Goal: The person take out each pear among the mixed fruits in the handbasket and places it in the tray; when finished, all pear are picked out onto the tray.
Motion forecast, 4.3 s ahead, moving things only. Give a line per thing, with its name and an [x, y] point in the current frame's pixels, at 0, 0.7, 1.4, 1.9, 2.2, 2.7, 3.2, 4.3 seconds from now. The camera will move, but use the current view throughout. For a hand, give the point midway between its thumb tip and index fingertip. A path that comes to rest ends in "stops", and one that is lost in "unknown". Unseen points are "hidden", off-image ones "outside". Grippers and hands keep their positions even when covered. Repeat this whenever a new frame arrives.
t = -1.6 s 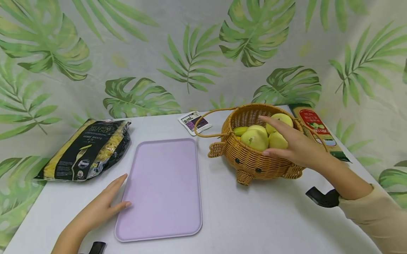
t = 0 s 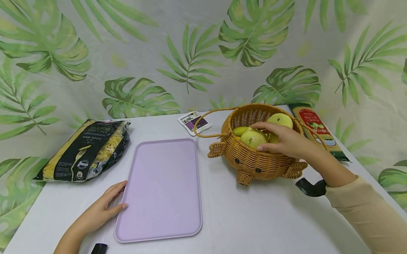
yellow-green pear: [254, 140] [254, 141] [254, 140] [254, 138] [256, 137] [257, 135] [256, 134] [183, 147]
right hand: [255, 138] [252, 138] [250, 138] [251, 136] [253, 132] [255, 128] [253, 130] [185, 139]

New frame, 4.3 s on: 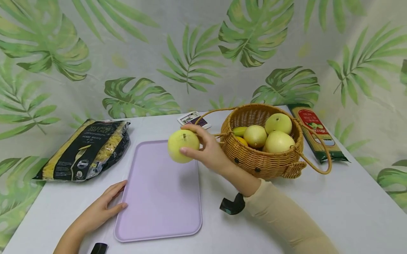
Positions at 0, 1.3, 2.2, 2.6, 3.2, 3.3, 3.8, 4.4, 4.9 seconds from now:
yellow-green pear: [183, 146] [153, 156] [150, 152] stops
right hand: [185, 138] [153, 149] [155, 147] [159, 142] [216, 148] [231, 146] [285, 114] [291, 110] [287, 113]

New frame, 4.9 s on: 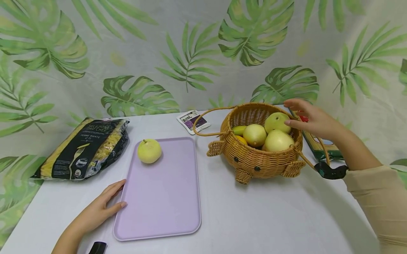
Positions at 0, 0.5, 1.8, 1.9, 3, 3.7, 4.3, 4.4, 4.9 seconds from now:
yellow-green pear: [278, 124] [278, 124] [277, 124] [277, 124] [279, 117] [277, 117] [216, 134] [206, 135] [179, 146]
right hand: [287, 113] [282, 116] [274, 120] [274, 121] [277, 110] [275, 111] [215, 126] [204, 128] [179, 138]

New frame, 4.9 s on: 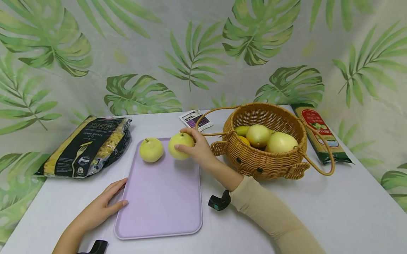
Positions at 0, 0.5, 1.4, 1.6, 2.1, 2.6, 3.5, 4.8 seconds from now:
right hand: [181, 138] [180, 140] [179, 142] [179, 141] [182, 140] [238, 136] [279, 126] [276, 135]

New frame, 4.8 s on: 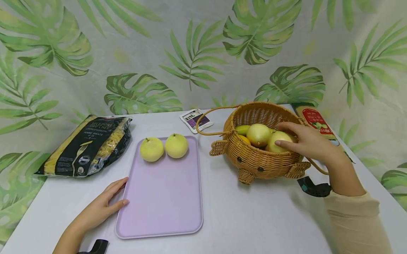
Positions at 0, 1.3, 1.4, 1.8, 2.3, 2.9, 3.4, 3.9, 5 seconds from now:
large yellow-green pear: [281, 143] [279, 136] [278, 131] [269, 130] [200, 144] [158, 163] [153, 172] [149, 172] [148, 173]
right hand: [277, 135] [276, 128] [277, 125] [270, 125] [201, 140] [157, 157] [151, 166] [147, 169] [205, 149]

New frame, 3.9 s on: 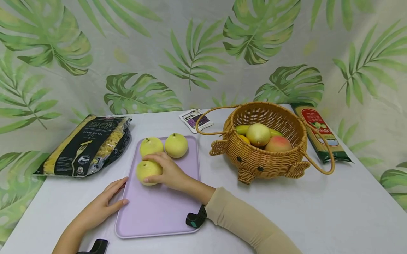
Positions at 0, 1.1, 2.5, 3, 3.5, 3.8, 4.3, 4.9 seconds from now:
right hand: [147, 168] [205, 148] [274, 121] [268, 124] [268, 124] [266, 124] [265, 126] [260, 130]

